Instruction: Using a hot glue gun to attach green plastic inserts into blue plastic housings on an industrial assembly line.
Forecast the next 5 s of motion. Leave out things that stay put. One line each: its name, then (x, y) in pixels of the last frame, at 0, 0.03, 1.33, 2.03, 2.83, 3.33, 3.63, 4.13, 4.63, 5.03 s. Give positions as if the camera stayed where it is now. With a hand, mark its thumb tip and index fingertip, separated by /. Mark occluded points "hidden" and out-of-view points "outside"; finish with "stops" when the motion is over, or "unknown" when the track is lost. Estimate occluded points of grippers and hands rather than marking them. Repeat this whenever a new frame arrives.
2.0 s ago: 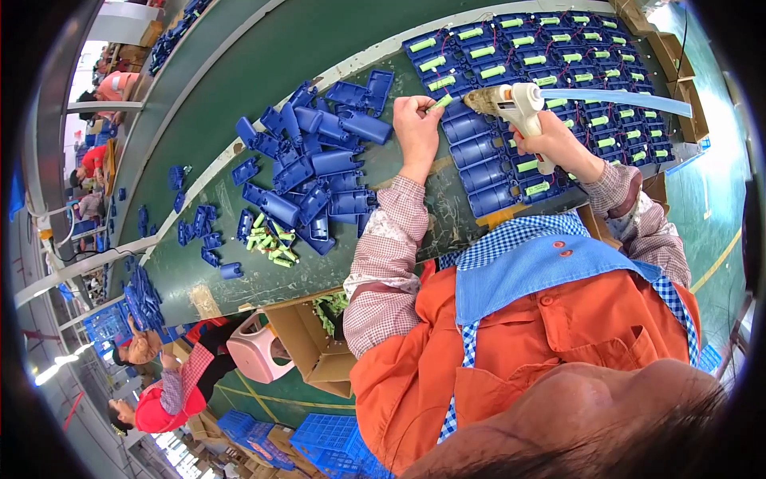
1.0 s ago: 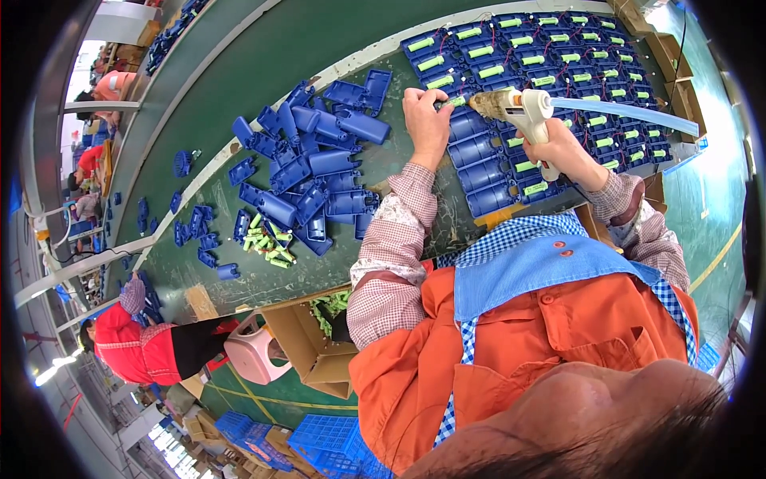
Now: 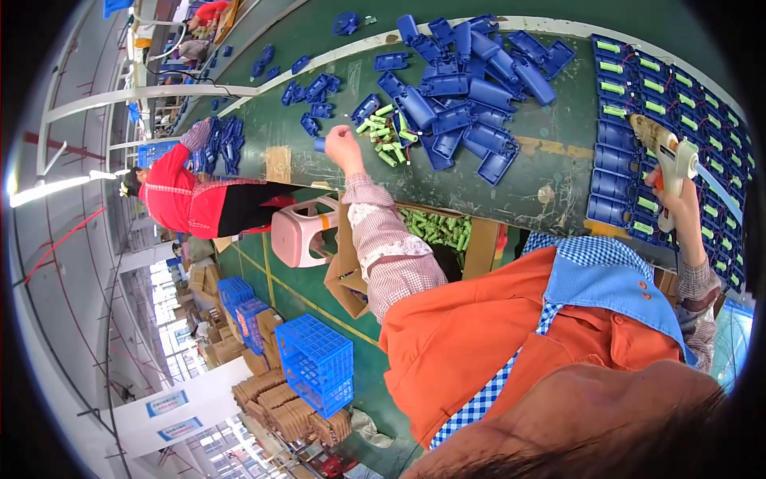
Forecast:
white hot glue gun: (673, 158) (672, 155) (657, 169) (659, 173) (663, 183) stops
green cylindrical insert with wire: hidden hidden (501, 96) (605, 130) (611, 134) stops
left hand: (345, 134)/(344, 130) (345, 134)/(344, 130) (488, 103)/(482, 100) (602, 134)/(599, 126) (606, 138)/(605, 127) (593, 124)/(591, 110) (544, 119)/(539, 105) (356, 136)/(352, 133) (377, 106)/(379, 100) (348, 102)/(338, 94)
right hand: (661, 191)/(654, 171) (661, 190)/(654, 171) (649, 209)/(645, 191) (648, 213)/(648, 197) (650, 217)/(648, 202) (648, 214)/(643, 191) stops

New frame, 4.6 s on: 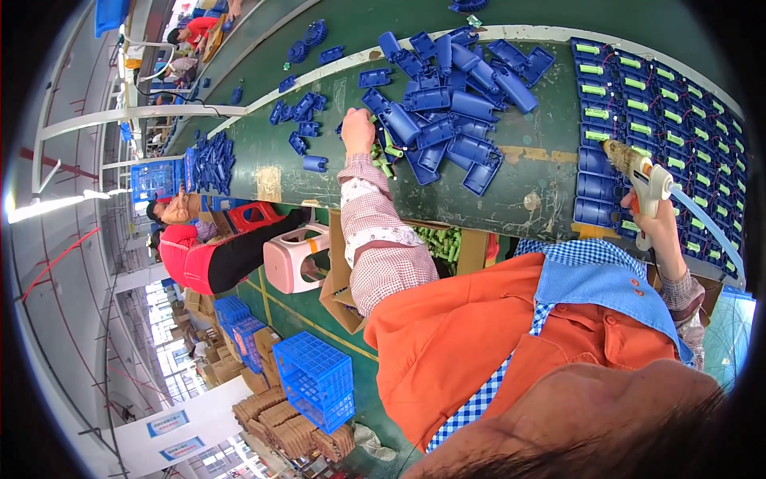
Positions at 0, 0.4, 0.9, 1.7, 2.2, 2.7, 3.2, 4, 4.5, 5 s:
white hot glue gun: (646, 178) (647, 178) (650, 184) (640, 198) (645, 213) stops
green cylindrical insert with wire: hidden (328, 119) (383, 104) (572, 143) (595, 161) stops
green cylindrical insert with wire: hidden hidden hidden hidden hidden hidden hidden hidden (370, 149) (390, 148)
left hand: (365, 123)/(366, 116) (335, 120)/(325, 112) (376, 111)/(371, 107) (568, 147)/(565, 144) (590, 166)/(588, 156) (590, 166)/(589, 156) (571, 153)/(568, 138) (390, 163)/(391, 151) (374, 155)/(368, 154) (391, 158)/(386, 151)
right hand: (640, 218)/(632, 190) (639, 213)/(633, 190) (641, 224)/(635, 195) (629, 231)/(629, 208) (636, 249)/(632, 234) (632, 236)/(637, 213) (630, 242)/(631, 213) (640, 241)/(636, 213) (638, 242)/(634, 213) (635, 249)/(632, 217)

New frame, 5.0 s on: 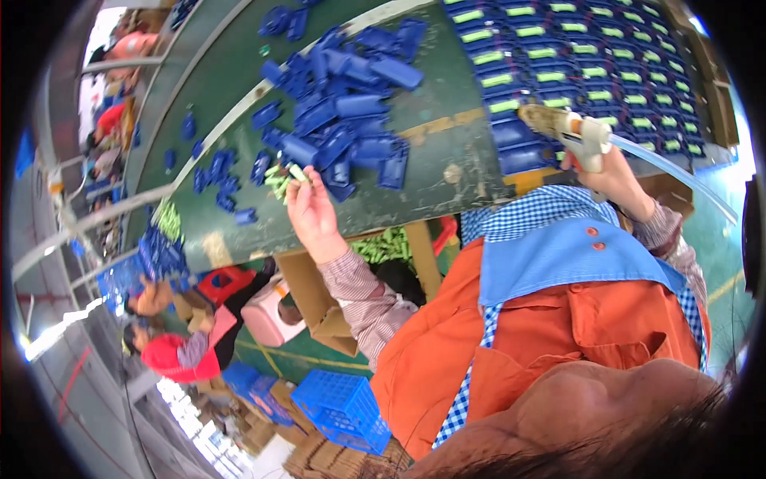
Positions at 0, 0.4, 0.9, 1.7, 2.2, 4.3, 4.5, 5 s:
white hot glue gun: (582, 134) (572, 156) (583, 153) (587, 160) (589, 165) (585, 153) stops
green cylindrical insert with wire: (298, 175) (413, 131) (495, 124) (514, 131) stops
green cylindrical insert with wire: hidden hidden hidden hidden hidden (286, 160) (294, 147) (324, 129)
green cylindrical insert with wire: hidden hidden hidden hidden hidden (334, 140) (326, 139) (410, 103)
left hand: (304, 184)/(297, 179) (409, 139)/(401, 145) (493, 126)/(490, 125) (515, 136)/(510, 130) (496, 130)/(490, 117) (293, 162)/(290, 158) (299, 152)/(296, 147) (333, 135)/(322, 124)
right hand: (582, 178)/(567, 147) (577, 194)/(566, 180) (581, 185)/(576, 164) (584, 192)/(580, 170) (587, 202)/(576, 181) (588, 190)/(574, 168) (588, 192)/(573, 168) (586, 196)/(573, 168)

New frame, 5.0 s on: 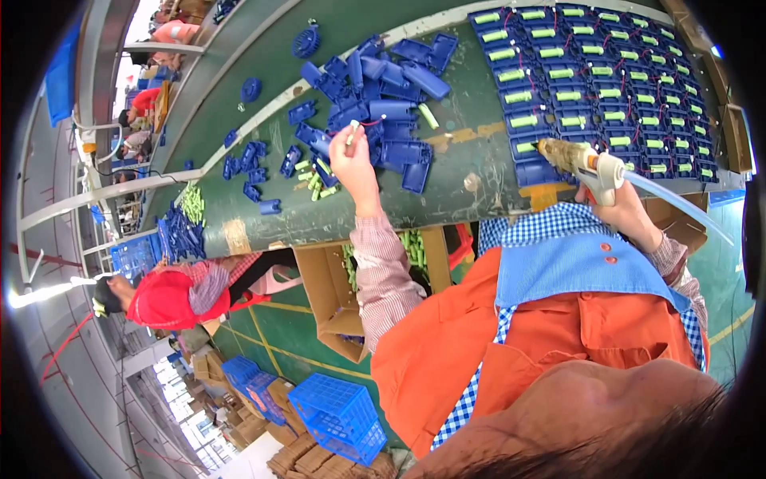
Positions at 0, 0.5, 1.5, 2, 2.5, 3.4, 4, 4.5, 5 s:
white hot glue gun: (596, 169) (598, 176) (600, 193) (601, 192) (607, 198) (603, 198) (610, 187) (612, 183) (616, 178)
green cylindrical insert with wire: (352, 131) (394, 128) (529, 168) (536, 168) stops
left hand: (359, 137)/(350, 126) (385, 131)/(382, 133) (526, 175)/(520, 168) (531, 174)/(527, 166) (526, 173)/(520, 157) (528, 189)/(505, 135) (534, 182)/(508, 128) (537, 178)/(512, 127) (548, 178)/(521, 124)
right hand: (595, 207)/(583, 180) (600, 215)/(585, 186) (599, 222)/(596, 205) (599, 221)/(596, 204) (603, 229)/(599, 206) (602, 233)/(591, 202) (602, 225)/(593, 199) (602, 223)/(593, 189) (604, 217)/(596, 166)

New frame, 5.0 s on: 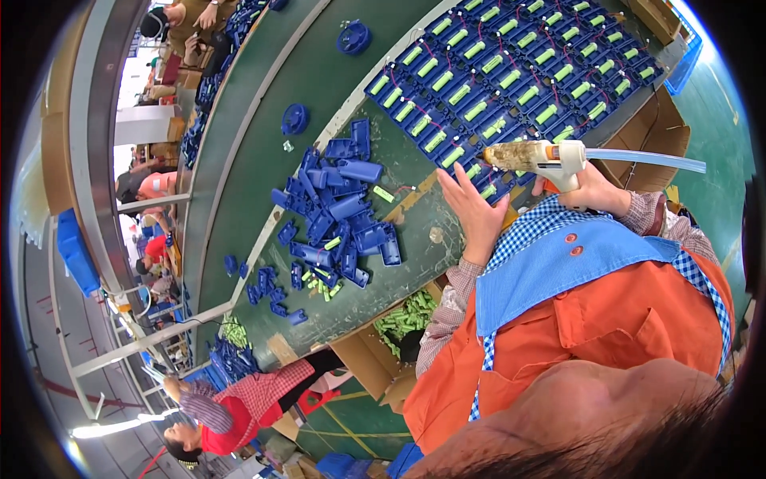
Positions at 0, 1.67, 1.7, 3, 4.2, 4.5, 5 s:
white hot glue gun: (555, 159) (569, 150) (570, 152) (565, 137) (604, 108) (611, 102) (598, 114)
small blue plastic part: hidden hidden hidden outside outside outside (287, 233)
left hand: (506, 193)/(453, 164) (392, 85)/(367, 82) (389, 88)/(364, 85) (497, 202)/(441, 162) outside outside (313, 222)/(301, 221)
right hand: (562, 204)/(532, 161) (570, 197)/(545, 153) (571, 197)/(545, 152) (569, 184)/(546, 142) (606, 145)/(581, 105) (613, 136)/(589, 118) (598, 156)/(576, 130)

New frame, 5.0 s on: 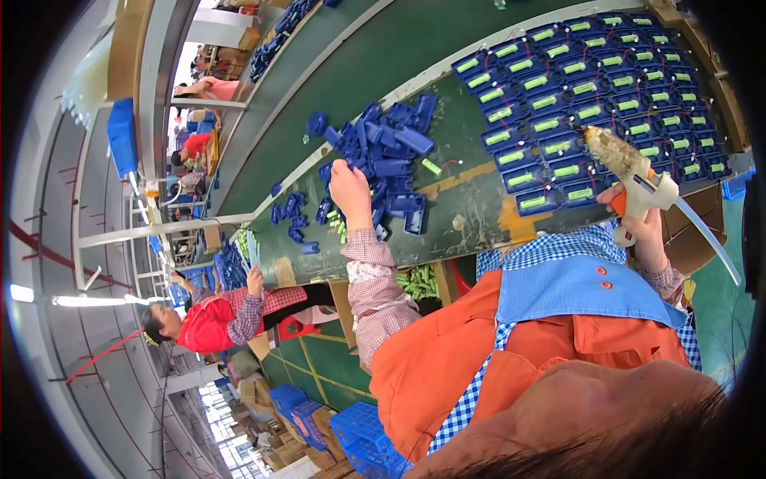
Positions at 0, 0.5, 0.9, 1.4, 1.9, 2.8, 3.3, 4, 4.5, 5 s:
white hot glue gun: (642, 182) (617, 178) (610, 159) (593, 155) (589, 158) (593, 162) stops
green cylindrical insert with wire: (431, 166) (432, 167) (472, 191) stops
blue plastic housing: (425, 113) (425, 113) (425, 113) (412, 119) (401, 129) (428, 98) (435, 94) stops
blue plastic housing: hidden hidden hidden hidden hidden hidden hidden (370, 150) (387, 149) (390, 142)
left hand: (355, 169)/(344, 166) (441, 179)/(436, 160) (464, 165)/(448, 142) (421, 138)/(409, 123) (417, 147)/(398, 130) (432, 117)/(422, 105) (413, 144)/(393, 129) (375, 161)/(366, 145) (401, 162)/(395, 153) (395, 161)/(399, 149)
right hand: (625, 219)/(616, 187) (601, 218)/(592, 180) (595, 203)/(583, 163) (580, 196)/(573, 163) (574, 199)/(567, 168) (579, 205)/(568, 173) (583, 205)/(571, 171) (578, 208)/(569, 176) stops

